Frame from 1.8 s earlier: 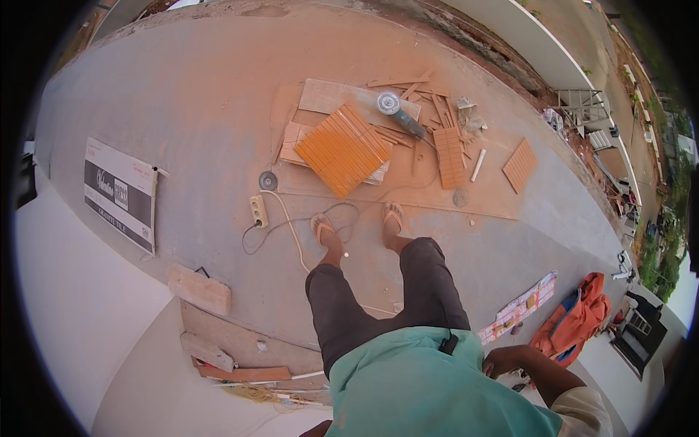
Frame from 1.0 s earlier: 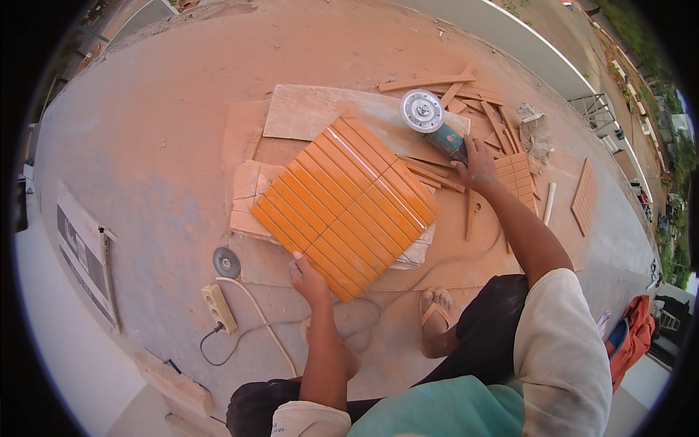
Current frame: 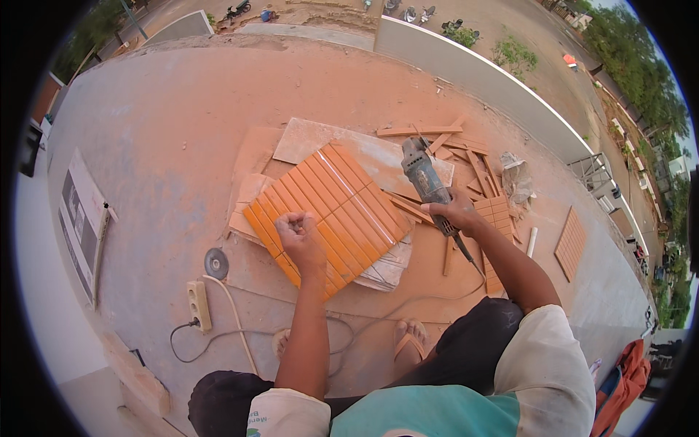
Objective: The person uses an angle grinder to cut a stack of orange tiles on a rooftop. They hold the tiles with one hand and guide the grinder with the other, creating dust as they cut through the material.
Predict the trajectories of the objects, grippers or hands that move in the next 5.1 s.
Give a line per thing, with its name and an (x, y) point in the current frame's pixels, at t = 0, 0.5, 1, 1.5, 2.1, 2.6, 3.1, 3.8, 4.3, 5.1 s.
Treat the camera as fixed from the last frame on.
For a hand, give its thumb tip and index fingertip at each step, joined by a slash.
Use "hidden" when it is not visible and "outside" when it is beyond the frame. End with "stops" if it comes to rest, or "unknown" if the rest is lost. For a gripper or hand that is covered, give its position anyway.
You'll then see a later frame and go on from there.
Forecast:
angle grinder: (427, 184) (379, 185) (366, 188) (359, 196) (342, 193) (338, 194) (338, 192) (338, 191) (343, 197) (341, 201)
left hand: (308, 211)/(302, 216) (387, 188)/(378, 156) (365, 184)/(345, 153) (365, 178)/(360, 161) (346, 180)/(370, 170) (341, 180)/(368, 170) (345, 179)/(369, 172) (346, 178)/(372, 171) (349, 183)/(375, 176) (350, 183)/(376, 176)
right hand: (426, 207)/(434, 198) (400, 240)/(414, 184) (378, 239)/(385, 186) (377, 225)/(381, 195) (359, 221)/(365, 196) (355, 219)/(357, 201) (355, 217)/(359, 199) (357, 216)/(362, 198) (362, 223)/(368, 201) (364, 222)/(370, 205)

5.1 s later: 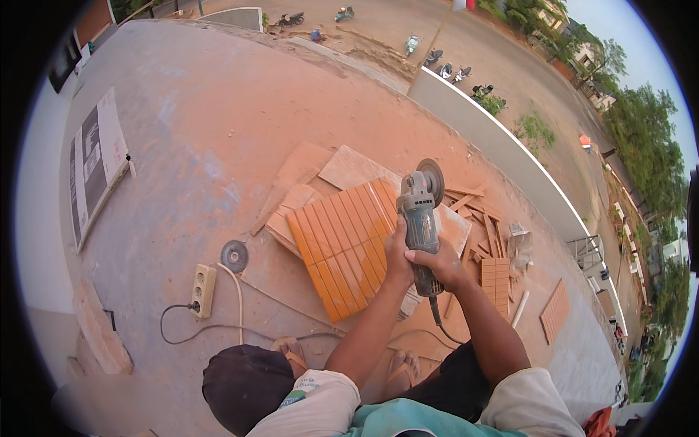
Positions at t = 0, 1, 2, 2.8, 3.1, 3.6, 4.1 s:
angle grinder: (421, 229) (419, 196) (354, 202) (354, 201) (357, 199) (334, 206) (353, 197)
left hand: (395, 219)/(417, 219) (324, 259)/(302, 257) stops
right hand: (410, 253)/(411, 241) (404, 222)/(410, 214) (345, 231)/(362, 220) (345, 228)/(362, 221) (345, 228)/(358, 222) (322, 238)/(339, 225) (345, 231)/(361, 224)

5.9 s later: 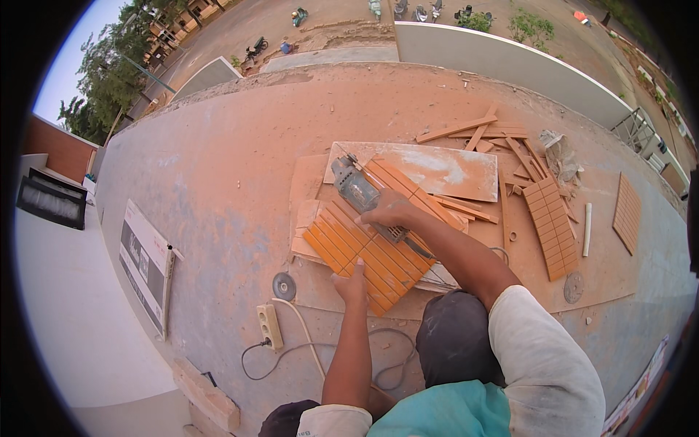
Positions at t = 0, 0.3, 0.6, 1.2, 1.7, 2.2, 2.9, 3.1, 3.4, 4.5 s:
angle grinder: (360, 193) (361, 193) (359, 193) (366, 197) (368, 201) (371, 203) (379, 209) (380, 211) (381, 212) (391, 221)
right hand: (362, 223)/(382, 206) (361, 223)/(383, 208) (360, 222)/(382, 207) (367, 229)/(388, 212) (371, 232)/(391, 217) (374, 236)/(395, 218) (381, 243)/(403, 224) (384, 244)/(404, 226) (386, 247)/(406, 228) (396, 256)/(415, 236)

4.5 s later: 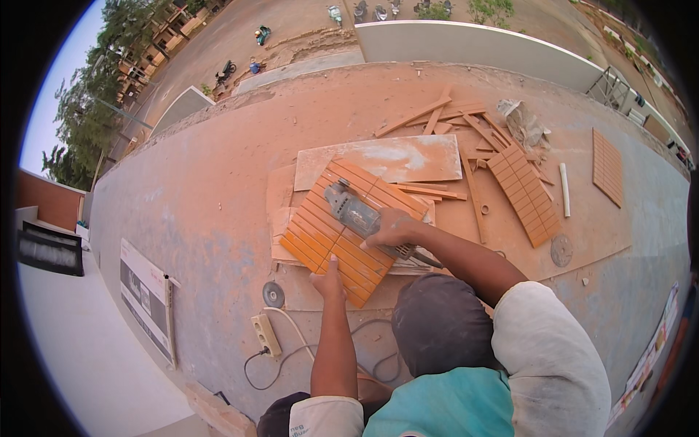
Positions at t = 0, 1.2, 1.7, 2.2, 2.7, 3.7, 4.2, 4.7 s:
angle grinder: (357, 215) (367, 222) (371, 224) (375, 226) (379, 229) (386, 235) (391, 237) (394, 240)
right hand: (366, 247)/(384, 226) (376, 255)/(392, 229) (380, 258)/(396, 230) (385, 262)/(400, 235) (388, 265)/(405, 237) (397, 270)/(412, 242) (403, 273)/(415, 244) (406, 276)/(418, 246)

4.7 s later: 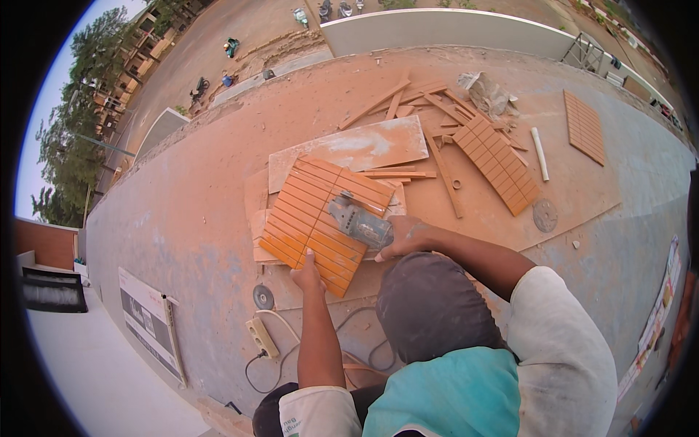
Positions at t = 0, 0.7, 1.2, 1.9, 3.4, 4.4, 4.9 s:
angle grinder: (366, 226) (371, 227) (374, 229) (379, 231) (390, 235) (428, 196) (424, 179)
glossy orange grooved tile: (325, 224) (324, 224) (324, 224) (324, 223) (324, 222) (328, 209) (324, 205)
left hand: (309, 250)/(303, 256) (309, 248)/(302, 254) (309, 249)/(302, 255) (309, 248)/(302, 254) (310, 248)/(302, 254) (322, 239)/(305, 255) (355, 227)/(320, 234)
right hand: (381, 260)/(392, 230) (388, 260)/(398, 230) (391, 262)/(401, 231) (395, 263)/(404, 233) (406, 262)/(413, 236) (435, 236)/(442, 213) (431, 218)/(438, 198)

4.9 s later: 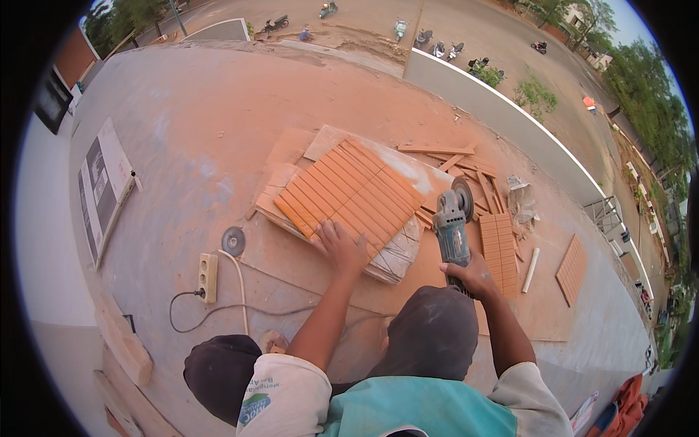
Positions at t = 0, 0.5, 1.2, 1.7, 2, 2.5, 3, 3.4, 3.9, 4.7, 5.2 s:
angle grinder: (453, 235) (417, 191) (333, 165) (327, 164) (327, 164) (328, 163) (328, 162) (330, 163) stops
right hand: (443, 267)/(451, 255) (411, 219)/(419, 208) (333, 191)/(348, 180) (329, 189)/(347, 179) (328, 190)/(345, 180) (328, 189)/(346, 183) (328, 188)/(346, 184) (330, 188)/(348, 185) stops

